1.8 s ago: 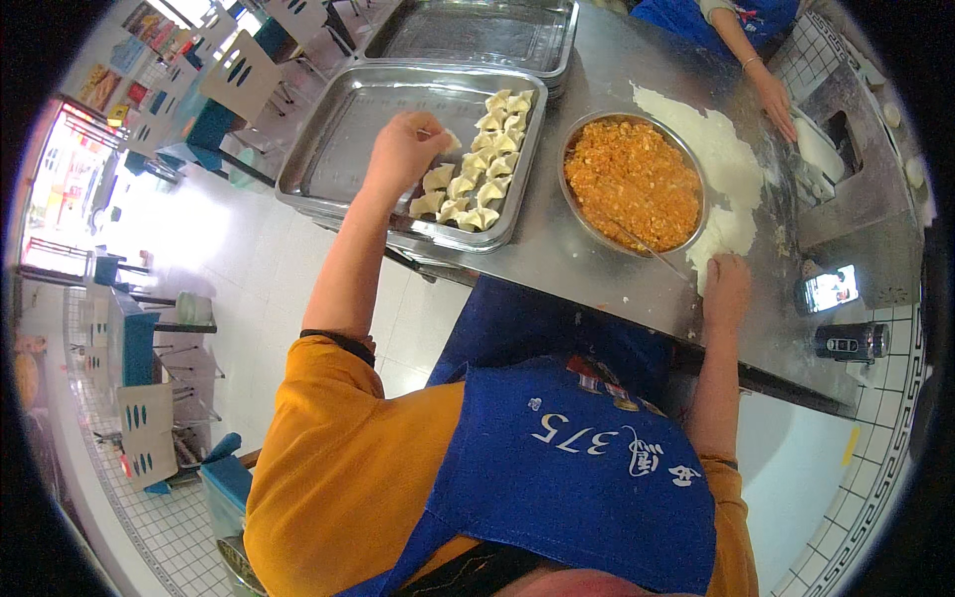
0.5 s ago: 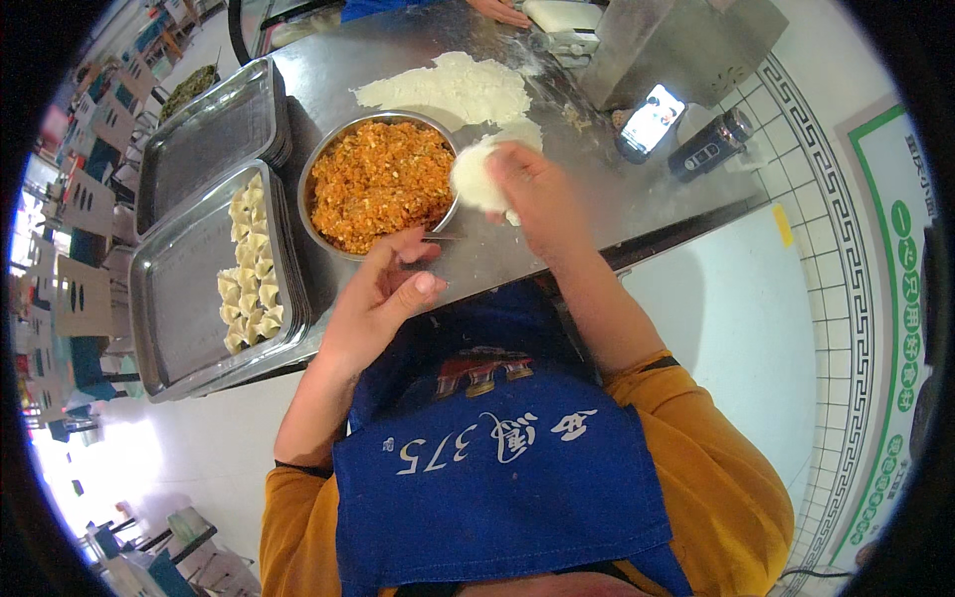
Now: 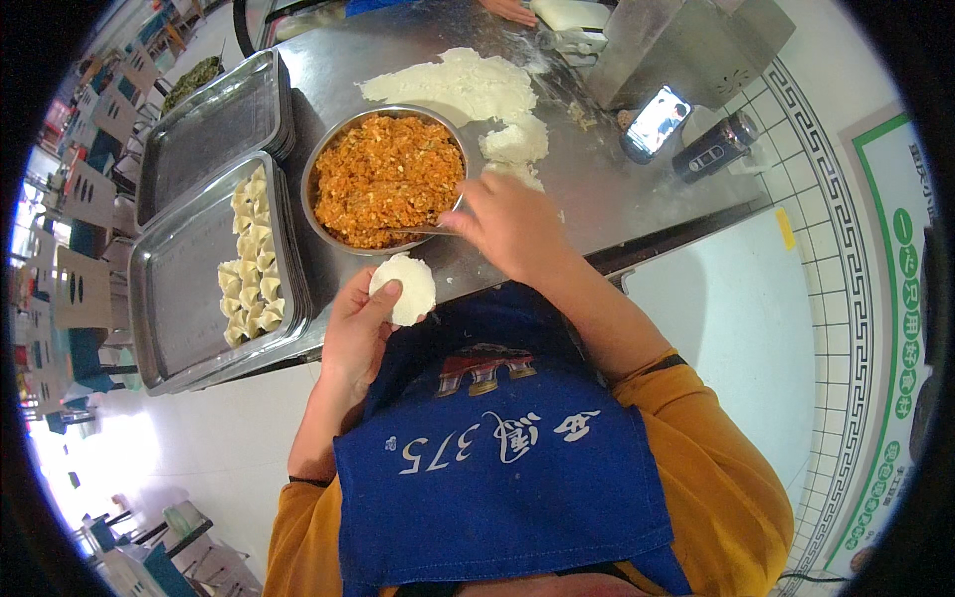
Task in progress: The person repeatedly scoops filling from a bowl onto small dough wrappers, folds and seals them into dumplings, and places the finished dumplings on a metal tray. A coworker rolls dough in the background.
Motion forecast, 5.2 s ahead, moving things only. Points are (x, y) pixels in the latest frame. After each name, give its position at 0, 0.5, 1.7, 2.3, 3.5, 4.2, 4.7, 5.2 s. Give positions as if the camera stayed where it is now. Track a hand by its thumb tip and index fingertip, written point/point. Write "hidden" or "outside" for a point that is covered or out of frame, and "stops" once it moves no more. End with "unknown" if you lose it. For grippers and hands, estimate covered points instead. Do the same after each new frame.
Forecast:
flat metal filling spatula: (424, 230) (407, 228) (390, 228) (394, 244) (380, 253) hidden hidden hidden
dough wrapper / dumpling: (403, 288) (384, 297) (354, 269) (350, 267) (335, 271) (372, 262) (388, 280) (393, 280)
left hand: (398, 278)/(407, 266) (389, 303)/(383, 295) (333, 249)/(356, 236) (339, 257)/(357, 245) (319, 272)/(333, 249) (354, 247)/(373, 234) (375, 256)/(379, 257) (380, 261)/(416, 264)
right hand: (445, 220)/(464, 196) (443, 234)/(432, 222) (420, 236)/(410, 221) (427, 250)/(417, 238) (432, 268)/(413, 250) (401, 281)/(401, 263) (397, 273)/(402, 263) (397, 265)/(397, 264)

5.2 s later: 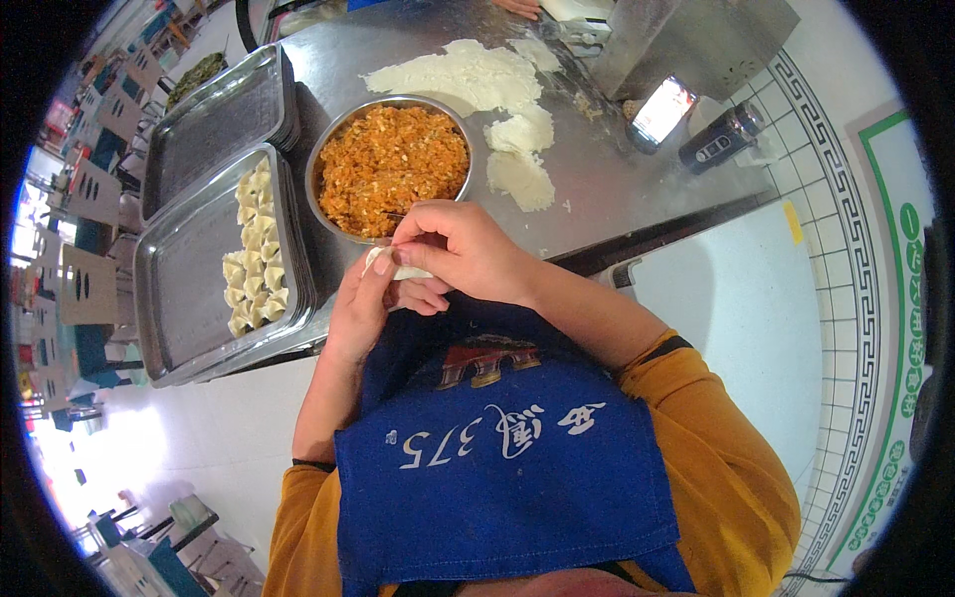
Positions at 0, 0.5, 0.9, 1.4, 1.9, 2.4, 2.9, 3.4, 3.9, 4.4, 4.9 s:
dough wrapper / dumpling: (395, 266) (375, 242) (375, 275) (375, 294) (205, 261) (237, 222) (235, 230) (233, 243) stops
dough wrapper / dumpling: hidden hidden hidden hidden hidden hidden hidden (521, 149) (505, 152) (436, 225) (527, 164)
left hand: (384, 249)/(420, 252) (350, 231)/(379, 205) (360, 236)/(400, 194) (350, 251)/(399, 201) (182, 264)/(207, 242) (234, 226)/(232, 225) (230, 240)/(226, 225) (348, 334)/(354, 298) (416, 285)/(425, 249) (437, 227)/(447, 230) (523, 241)/(510, 209)
right hand: (401, 253)/(401, 252) (379, 228)/(381, 226) (374, 239)/(362, 236) (372, 252)/(358, 247) (500, 166)/(517, 158) (510, 180)/(521, 156) (507, 178)/(509, 178) (532, 141)/(529, 141) (522, 127)/(502, 138) (432, 187)/(436, 191) (529, 137)/(529, 146)

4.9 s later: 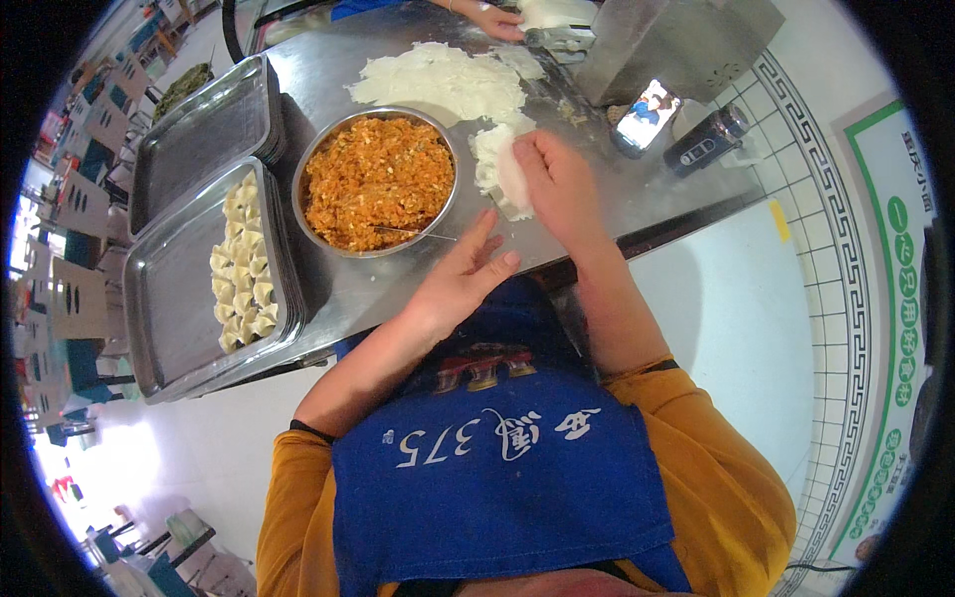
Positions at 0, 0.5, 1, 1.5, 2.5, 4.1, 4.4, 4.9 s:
flat metal filling spatula: (416, 233) (416, 233) (416, 233) (397, 224) (377, 269) (395, 237) (404, 236) (418, 234)
dough wrapper / dumpling: (512, 175) (502, 289) (454, 303) (398, 300) (354, 266) (353, 275) (372, 279) (392, 293)
left hand: (509, 251)/(496, 219) (494, 286)/(499, 268) (463, 304)/(464, 286) (388, 292)/(394, 279) (329, 257)/(350, 243) (324, 283)/(342, 259) (352, 264)/(372, 252) (380, 275)/(383, 274)
right hand: (514, 148)/(514, 156) (474, 270)/(483, 268) (445, 243)/(441, 200) (433, 234)/(431, 226) (437, 276)/(421, 262) (439, 254)/(416, 237) (404, 297)/(403, 283) (398, 287)/(406, 276)

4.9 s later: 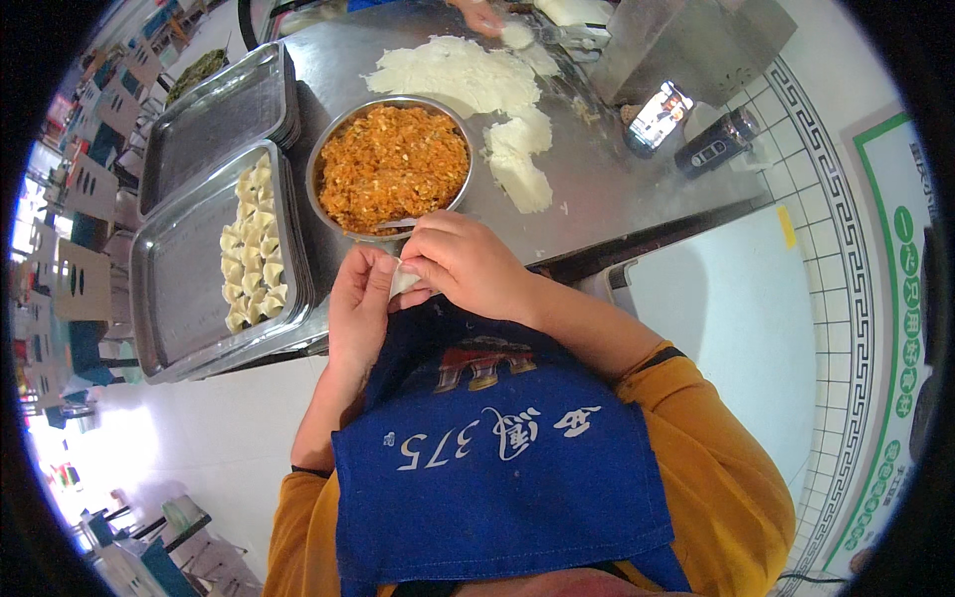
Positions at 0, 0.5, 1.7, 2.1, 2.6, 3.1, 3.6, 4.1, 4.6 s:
dough wrapper / dumpling: (403, 278) (400, 287) (391, 280) (392, 290) (261, 257) (200, 211) (227, 222) stops
dough wrapper / dumpling: hidden hidden hidden hidden hidden hidden (519, 130) (532, 126) (482, 187)
left hand: (392, 260)/(395, 259) (404, 273)/(422, 269) (378, 241)/(420, 204) (384, 244)/(420, 210) (233, 249)/(271, 223) (205, 206)/(199, 208) (226, 218)/(226, 218) (293, 220)/(309, 210) (465, 188)/(472, 198)
right hand: (410, 271)/(418, 260) (414, 276)/(413, 271) (387, 244)/(383, 239) (388, 251)/(381, 243) (474, 191)/(478, 192) (502, 150)/(507, 133) (513, 135)/(516, 137) (553, 111)/(541, 110) (483, 141)/(467, 159)

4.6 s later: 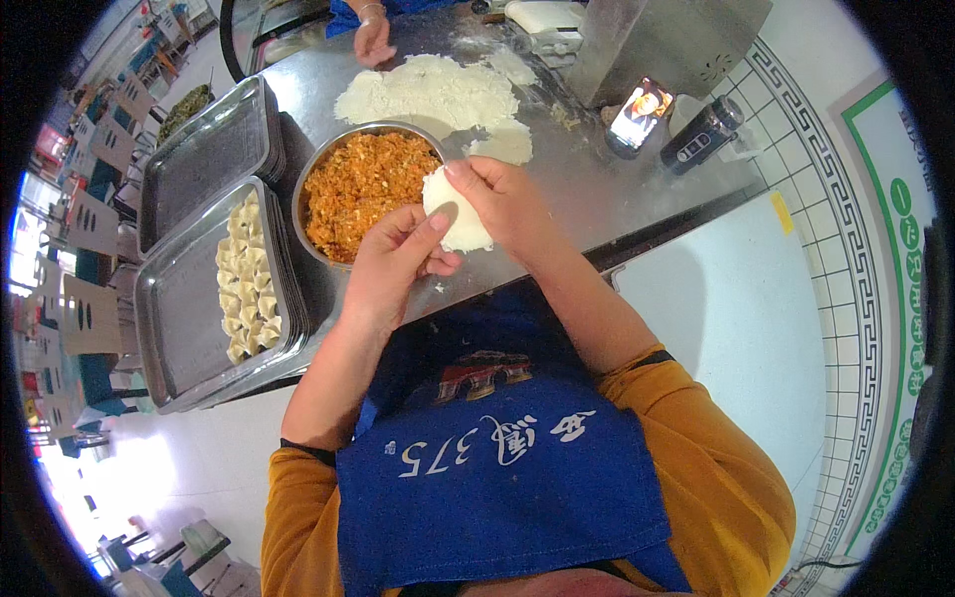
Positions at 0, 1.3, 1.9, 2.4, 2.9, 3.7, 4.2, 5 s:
flat metal filling spatula: (408, 246) (408, 246) (408, 246) (385, 243) (383, 234) (374, 277) (378, 276) (365, 266)
dough wrapper / dumpling: (457, 209) (493, 159) (420, 298) (401, 314) (378, 299) (356, 276) (364, 275) (338, 281)
left hand: (438, 213)/(447, 221) (498, 157)/(492, 154) (423, 288)/(425, 270) (379, 299)/(388, 298) (349, 281)/(367, 277) (333, 271)/(353, 256) (339, 275)/(360, 259) (321, 275)/(339, 259)
right hand: (453, 164)/(441, 182) (502, 133)/(502, 136) (459, 217)/(461, 193) (420, 243)/(405, 231) (426, 240)/(416, 227) (427, 286)/(417, 273) (419, 283)/(413, 272) (407, 282)/(392, 267)

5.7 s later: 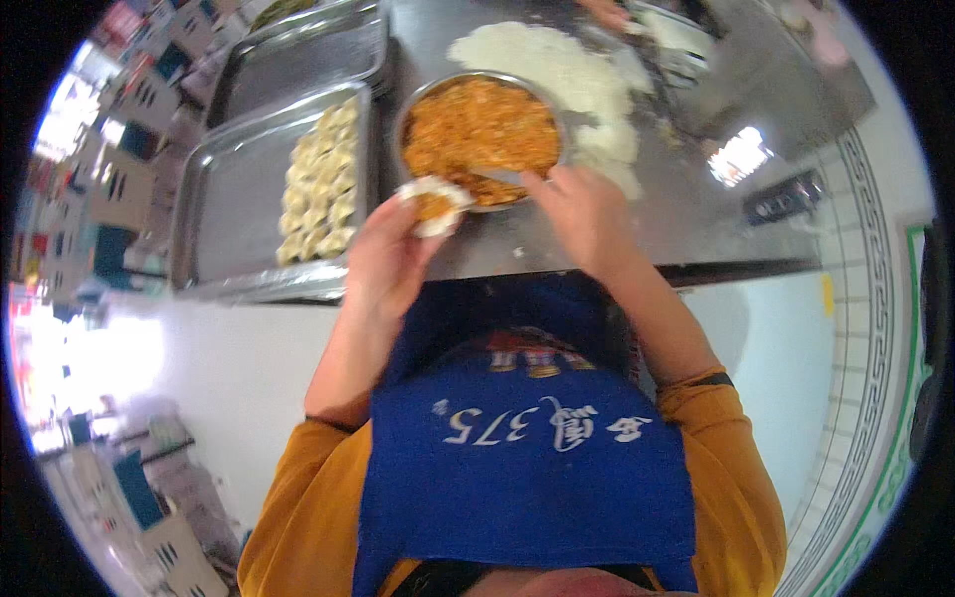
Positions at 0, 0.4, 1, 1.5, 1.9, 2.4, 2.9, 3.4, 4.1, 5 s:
dough wrapper / dumpling: (433, 206) (472, 221) (483, 233) (497, 246) (481, 222) (479, 235) (471, 232) (273, 117) (301, 125) (319, 120)
dough wrapper / dumpling: hidden hidden hidden hidden hidden hidden (603, 195) (603, 195) (605, 195) (481, 261)
left hand: (408, 202)/(429, 187) (452, 205)/(472, 200) (478, 226)/(481, 216) (473, 221)/(502, 246) (453, 196)/(485, 170) (469, 192)/(513, 164) (443, 198)/(490, 176) (265, 113)/(274, 116) (305, 120)/(299, 122) (491, 258)/(495, 250)
right hand: (542, 205)/(527, 178) (490, 239)/(495, 226) (494, 228)/(500, 221) (492, 227)/(491, 228) (480, 199)/(483, 200) (480, 198)/(473, 191) (480, 194)/(472, 183) (600, 187)/(613, 179) (632, 176)/(632, 179) (529, 215)/(539, 187)

